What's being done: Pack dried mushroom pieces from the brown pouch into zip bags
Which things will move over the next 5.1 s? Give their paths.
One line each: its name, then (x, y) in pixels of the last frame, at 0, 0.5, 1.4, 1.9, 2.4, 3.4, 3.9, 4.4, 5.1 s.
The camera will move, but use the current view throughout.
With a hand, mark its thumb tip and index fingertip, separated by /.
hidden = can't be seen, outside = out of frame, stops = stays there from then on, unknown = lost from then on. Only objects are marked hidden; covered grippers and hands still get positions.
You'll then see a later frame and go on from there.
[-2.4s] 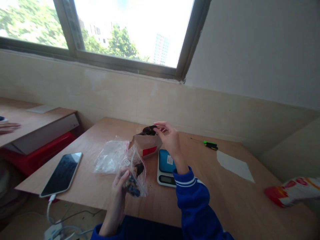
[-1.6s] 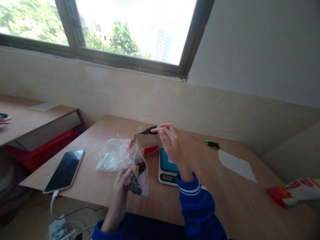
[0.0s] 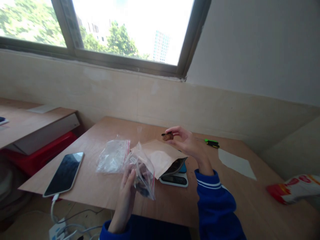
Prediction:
brown paper pouch with red label: (163, 160) (163, 160) (164, 143) (153, 141) (165, 132) stops
clear zip bag: (141, 172) (144, 168) (142, 144) (132, 139) (137, 138) (139, 141) (144, 139) (138, 139) (131, 140)
brown dried mushroom piece: (167, 137) (182, 143) (179, 126) (158, 125) hidden hidden hidden hidden hidden
pale-stemmed dried mushroom piece: hidden (146, 174) (143, 151) (134, 142) (139, 142) (139, 145) (142, 146) (144, 145) (149, 126)
left hand: (136, 170)/(137, 164) (140, 164)/(144, 157) (137, 144)/(142, 142) (127, 138)/(131, 135) (133, 136)/(137, 134) (131, 140)/(136, 140) (131, 140)/(135, 128) unknown
right hand: (167, 140)/(166, 132) (180, 144)/(182, 139) (179, 128)/(179, 125) (159, 127)/(157, 122) (162, 126)/(157, 129) (148, 141)/(145, 141) (143, 151)/(139, 142) (147, 149)/(145, 143) (152, 128)/(146, 122)

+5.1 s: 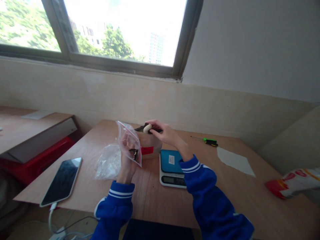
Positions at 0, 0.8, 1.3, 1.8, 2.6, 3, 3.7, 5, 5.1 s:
clear zip bag: (130, 143) (133, 143) (135, 144) (137, 142) (141, 146) (129, 142) hidden (130, 143) (120, 144)
dark dried mushroom piece: (134, 153) (136, 153) (138, 154) (142, 153) (146, 154) (159, 125) hidden hidden hidden
small dark dried mushroom piece: hidden hidden hidden hidden hidden hidden hidden (138, 143) (146, 138)
left hand: (122, 136)/(130, 133) (121, 137)/(130, 131) (123, 136)/(136, 132) (125, 136)/(135, 134) (128, 135)/(131, 134) (113, 134)/(127, 130) unknown
right hand: (150, 130)/(144, 124) (144, 127)/(147, 137) (150, 145)/(145, 143) (150, 153)/(139, 150) (142, 161)/(138, 159) (156, 126)/(154, 119) (142, 149)/(141, 146) (141, 146)/(140, 141) (147, 140)/(146, 135)

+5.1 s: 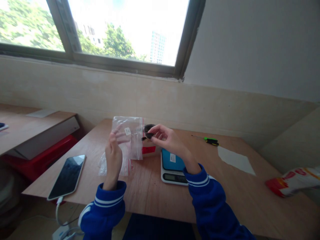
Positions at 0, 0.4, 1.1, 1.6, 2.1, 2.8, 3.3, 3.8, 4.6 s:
brown paper pouch with red label: (149, 145) (149, 145) (147, 141) (148, 139) (150, 131) (150, 136) (150, 137) (149, 134) (153, 133)
clear zip bag: (128, 138) (116, 153) (119, 157) (119, 154) stops
left hand: (112, 133)/(121, 126) (108, 144)/(103, 146) (121, 152)/(118, 146) (115, 143)/(116, 140) (127, 147)/(131, 145) (136, 150)/(135, 142) (143, 128)/(143, 123) unknown
right hand: (150, 138)/(149, 133) (158, 128)/(153, 128) (156, 134)/(154, 129) (156, 126)/(156, 128) (156, 118)/(155, 120) (160, 132)/(166, 118) (155, 132)/(155, 126) (163, 118)/(160, 122) (171, 119)/(171, 116)

